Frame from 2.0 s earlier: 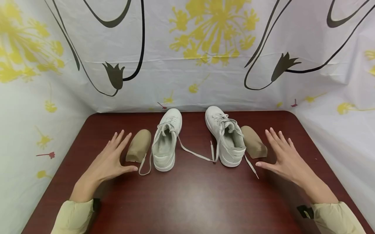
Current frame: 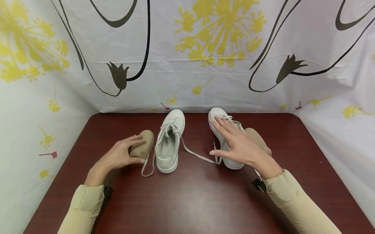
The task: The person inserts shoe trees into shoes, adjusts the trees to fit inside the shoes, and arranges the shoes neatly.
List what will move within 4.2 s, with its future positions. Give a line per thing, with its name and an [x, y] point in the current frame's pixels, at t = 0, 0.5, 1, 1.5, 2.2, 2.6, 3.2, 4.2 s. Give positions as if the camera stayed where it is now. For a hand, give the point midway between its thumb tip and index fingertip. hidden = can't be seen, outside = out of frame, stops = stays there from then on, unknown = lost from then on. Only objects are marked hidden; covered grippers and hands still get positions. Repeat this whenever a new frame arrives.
right hand: [215, 136] [198, 137] [192, 136] [186, 139] [180, 139] unknown

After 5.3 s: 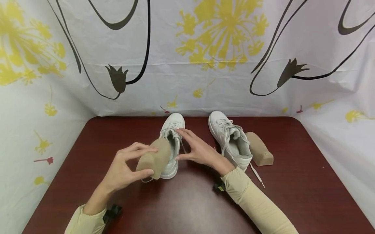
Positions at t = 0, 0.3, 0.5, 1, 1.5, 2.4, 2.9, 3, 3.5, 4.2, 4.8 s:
tan shoe tree: [155, 159] [159, 159] [161, 159] [164, 158] [165, 158] [166, 155] [167, 154] [167, 154] [168, 153] stops
left hand: [158, 161] [162, 161] [164, 160] [167, 158] [169, 153] [171, 150] stops

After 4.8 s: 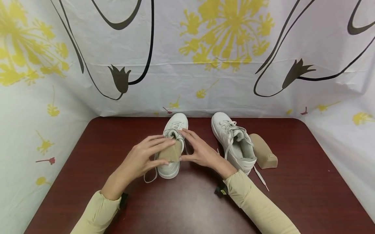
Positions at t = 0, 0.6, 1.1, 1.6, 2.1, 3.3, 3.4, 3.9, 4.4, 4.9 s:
left hand: [175, 153] [176, 148] [175, 147] [176, 147] [175, 146] [173, 145] stops

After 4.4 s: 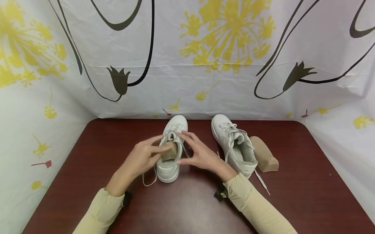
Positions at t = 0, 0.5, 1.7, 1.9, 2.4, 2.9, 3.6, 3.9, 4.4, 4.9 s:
tan shoe tree: [170, 152] [170, 151] [170, 150] [170, 149] [170, 149] [170, 149] [170, 149] [170, 149] [169, 149] [163, 149]
white sneaker: [172, 144] [172, 144] [172, 144] [172, 144] [172, 144] [172, 144] [171, 145] [171, 145] [170, 145] [164, 145]
left hand: [170, 149] [171, 148] [170, 149] [166, 149] [162, 148] [162, 153] [166, 157] [167, 156] [167, 156] [161, 157]

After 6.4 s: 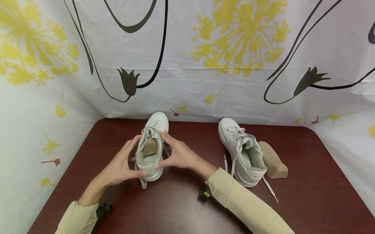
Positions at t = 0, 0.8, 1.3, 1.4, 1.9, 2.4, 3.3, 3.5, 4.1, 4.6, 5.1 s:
tan shoe tree: [151, 147] [142, 145] [136, 144] [135, 144] [134, 143] [130, 143] [123, 144] [122, 145] [120, 145] stops
white sneaker: [152, 144] [144, 143] [138, 142] [138, 142] [136, 142] [133, 142] [127, 143] [126, 143] [124, 144] stops
left hand: [149, 154] [141, 152] [131, 149] [131, 149] [129, 148] [125, 147] [118, 145] [116, 146] stops
right hand: [160, 148] [151, 146] [145, 144] [144, 144] [142, 144] [139, 144] [132, 145] [130, 146] unknown

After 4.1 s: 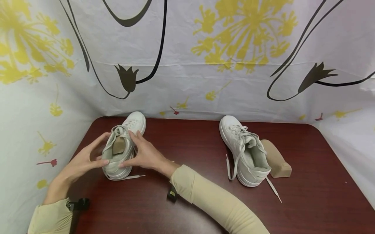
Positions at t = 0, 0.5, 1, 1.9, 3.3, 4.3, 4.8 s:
left hand: [113, 146] [113, 148] [113, 148] [126, 139] [151, 134] [172, 135] [184, 136]

